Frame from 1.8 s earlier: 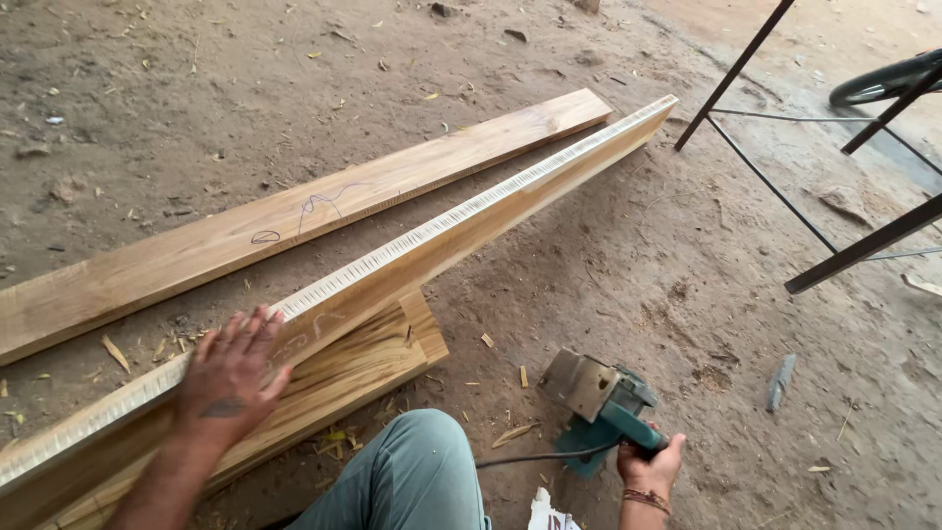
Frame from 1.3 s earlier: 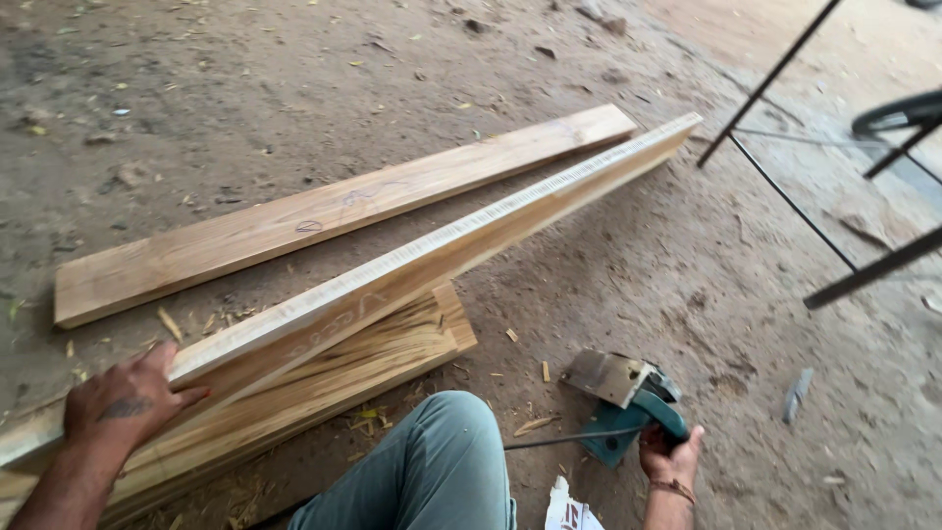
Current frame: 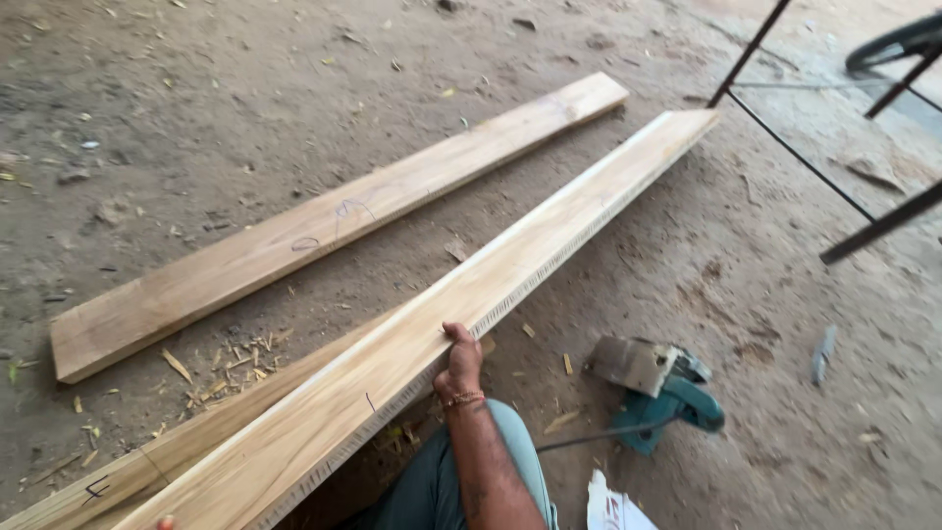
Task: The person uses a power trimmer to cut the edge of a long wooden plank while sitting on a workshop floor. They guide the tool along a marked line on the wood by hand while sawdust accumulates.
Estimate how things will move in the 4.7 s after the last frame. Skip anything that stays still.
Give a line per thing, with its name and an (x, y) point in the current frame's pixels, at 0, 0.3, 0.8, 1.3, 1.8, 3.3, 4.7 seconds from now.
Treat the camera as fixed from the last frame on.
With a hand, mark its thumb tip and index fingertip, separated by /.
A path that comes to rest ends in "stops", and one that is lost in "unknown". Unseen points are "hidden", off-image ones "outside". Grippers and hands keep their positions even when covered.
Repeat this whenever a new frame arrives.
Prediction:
pale wooden plank with notched edge: (442, 324) (443, 328) (438, 321) (434, 302) (388, 214) (348, 198) (348, 198)
long yellowish plank with dark grain: (103, 483) (103, 483) (103, 483) (103, 483) (103, 483) outside outside
left hand: (195, 454)/(177, 420) (184, 466)/(160, 440) (200, 490)/(169, 478) outside (62, 367)/(48, 385) (219, 517)/(197, 459) (182, 478)/(125, 462)
right hand: (449, 321)/(448, 318) (467, 322)/(459, 324) (495, 319)/(463, 313) (471, 298)/(448, 299) (414, 303)/(410, 303) (458, 327)/(502, 322) (460, 300)/(466, 293)

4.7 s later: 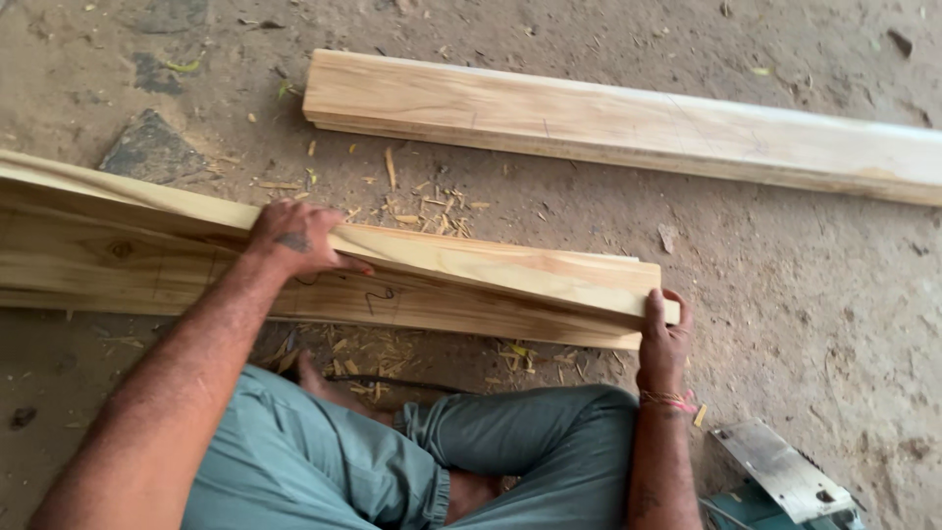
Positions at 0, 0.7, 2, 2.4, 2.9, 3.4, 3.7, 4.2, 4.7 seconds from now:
teal handheld power saw: (780, 486) (780, 486) (769, 472) (720, 329) (580, 276) (583, 272) (582, 275) (575, 283) (564, 277)
long yellowish plank with dark grain: (191, 236) (130, 255) (172, 266) (202, 262) (216, 261) stops
left hand: (366, 276)/(327, 234) (306, 288)/(264, 208) (452, 289)/(429, 257) (447, 295)/(420, 264) (454, 292)/(431, 261) stops
right hand: (656, 295)/(658, 291) (561, 257)/(579, 248) (840, 451)/(825, 449) (799, 342)/(788, 351) (631, 267)/(628, 275) (629, 280)/(633, 269) (624, 288)/(630, 276) (618, 296)/(627, 285) (610, 303)/(617, 296)

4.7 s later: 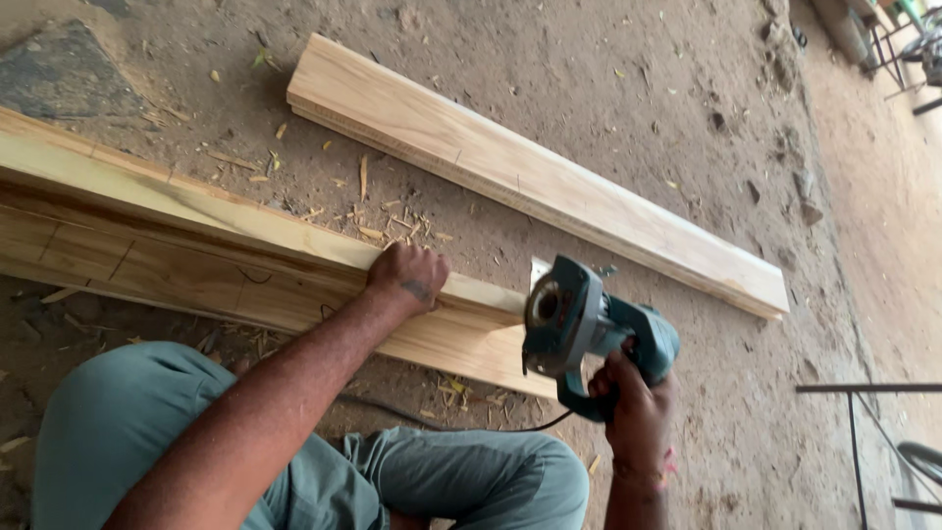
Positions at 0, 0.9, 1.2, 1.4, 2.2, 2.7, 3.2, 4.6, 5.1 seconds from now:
teal handheld power saw: (589, 328) (586, 344) (583, 340) (585, 325) (575, 347) (566, 326) (568, 347) (541, 330) (543, 332)
long yellowish plank with dark grain: (155, 216) (146, 210) (147, 210) (159, 192) (157, 219) (152, 208) (159, 221) (129, 235) (136, 206)
left hand: (430, 305)/(414, 280) (431, 280)/(416, 283) (444, 309)/(420, 282) (443, 299)/(432, 280) (437, 295)/(424, 294) (444, 305)/(423, 295) (447, 307)/(445, 292) (376, 292)/(372, 270) (379, 289)/(367, 270)
right hand: (617, 358)/(622, 352) (611, 356)/(616, 349) (608, 358)/(618, 349) (615, 359)/(621, 355) (607, 361)/(615, 352) (605, 360)/(610, 352) (605, 359)/(612, 348) (587, 352)/(594, 342) (593, 349)/(599, 336)

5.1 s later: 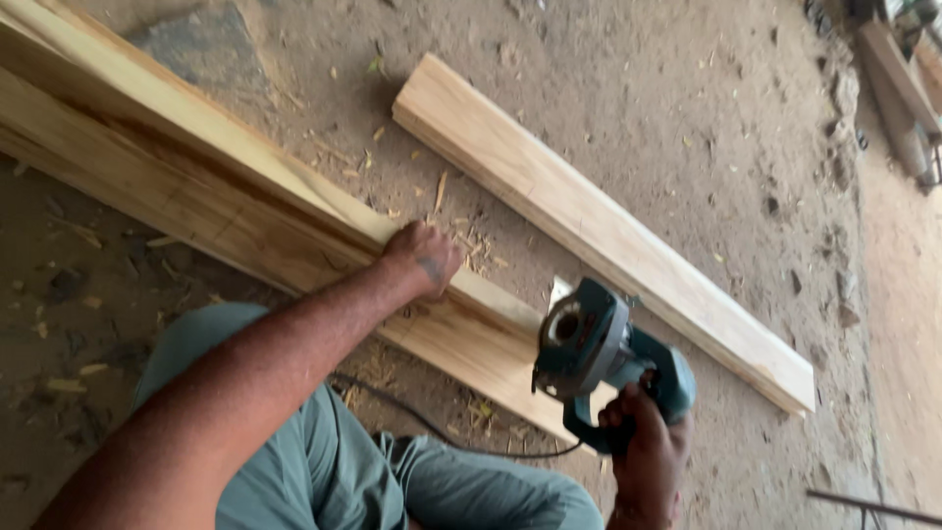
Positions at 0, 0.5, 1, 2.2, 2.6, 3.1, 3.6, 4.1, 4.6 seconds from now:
teal handheld power saw: (603, 359) (596, 359) (594, 335) (593, 338) (584, 333) (595, 340) (582, 344) (586, 326) (586, 350)
long yellowish plank with dark grain: (243, 165) (234, 172) (234, 150) (245, 151) (241, 155) (263, 148) (249, 162) (253, 147) (256, 164)
left hand: (433, 287)/(425, 267) (435, 296)/(420, 266) (435, 278)/(423, 263) (439, 275)/(428, 259) (441, 288)/(426, 261) (444, 292)/(434, 261) (442, 287)/(430, 263) (450, 290)/(447, 260) (451, 291)/(449, 265)
right hand: (633, 388)/(641, 376) (626, 381)/(634, 370) (626, 375)/(635, 368) (622, 366)/(631, 358) (613, 366)/(622, 357) (625, 368)/(634, 355) (613, 367)/(623, 355) stops

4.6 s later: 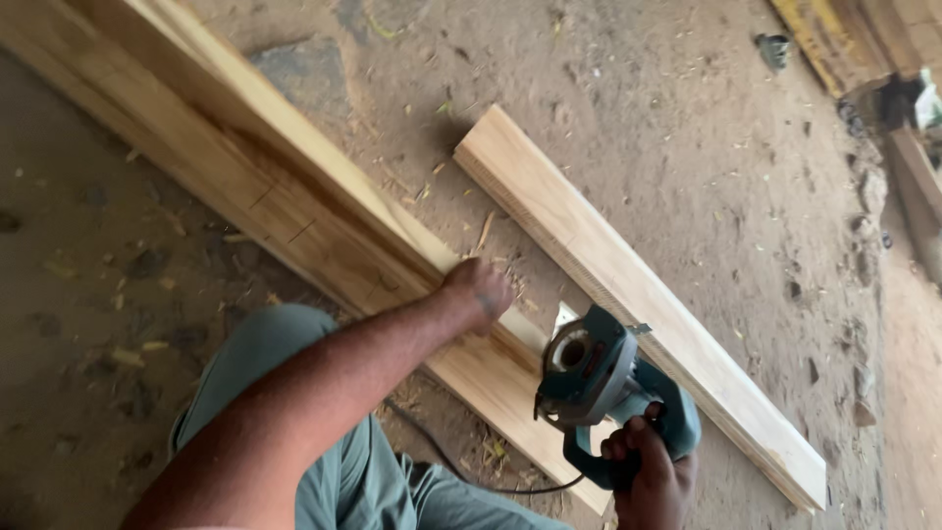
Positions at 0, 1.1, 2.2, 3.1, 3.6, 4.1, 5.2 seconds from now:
teal handheld power saw: (606, 389) (599, 368) (593, 359) (600, 367) (587, 367) (588, 355) (575, 347)
long yellowish plank with dark grain: (316, 177) (297, 170) (287, 169) (305, 166) (287, 174) (295, 162) (285, 167)
left hand: (477, 316)/(478, 292) (432, 293)/(421, 262) (439, 294)/(429, 256) (442, 302)/(430, 259) (441, 305)/(433, 260) (437, 306)/(426, 265) (443, 302)/(442, 261)
right hand: (637, 407)/(647, 396) (634, 407)/(645, 395) (630, 400)/(638, 391) (634, 400)/(643, 390) (623, 398)/(634, 385) (624, 393)/(633, 381) (612, 385)/(621, 372)

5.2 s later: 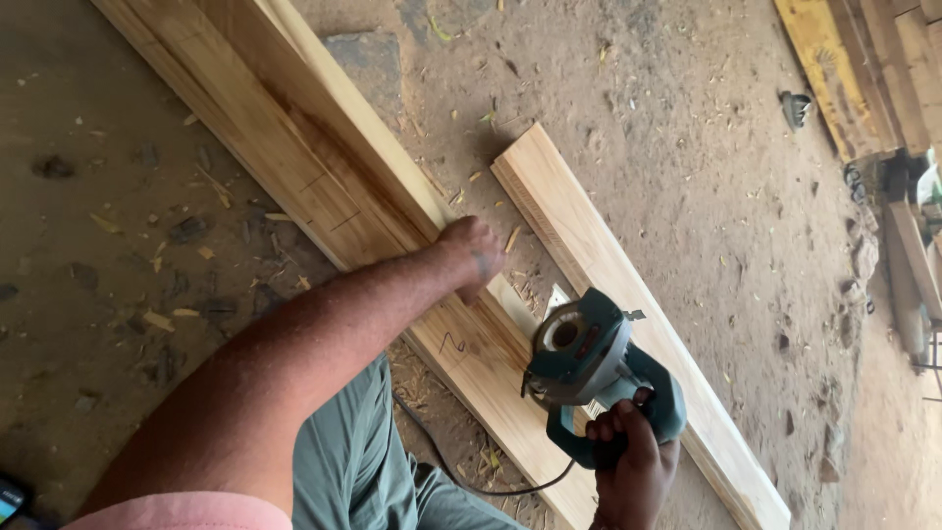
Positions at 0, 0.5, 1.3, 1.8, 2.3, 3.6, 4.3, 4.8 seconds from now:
teal handheld power saw: (596, 371) (599, 382) (594, 366) (579, 363) (588, 358) (584, 355) (587, 362) (581, 350)
long yellowish plank with dark grain: (350, 144) (362, 142) (354, 143) (337, 144) (353, 139) (340, 128) stops
left hand: (471, 304)/(477, 264) (470, 301)/(481, 261) (468, 304)/(484, 262) (460, 302)/(465, 261) (434, 287)/(442, 237) (415, 242)/(412, 187) (415, 246)/(414, 191) (404, 246)/(396, 192)
right hand: (628, 413)/(638, 403) (628, 412)/(640, 400) (624, 405)/(634, 394) (614, 399)/(626, 388) (622, 399)/(631, 387) (621, 396)/(631, 387) (623, 400)/(635, 389) (613, 384)/(620, 369)

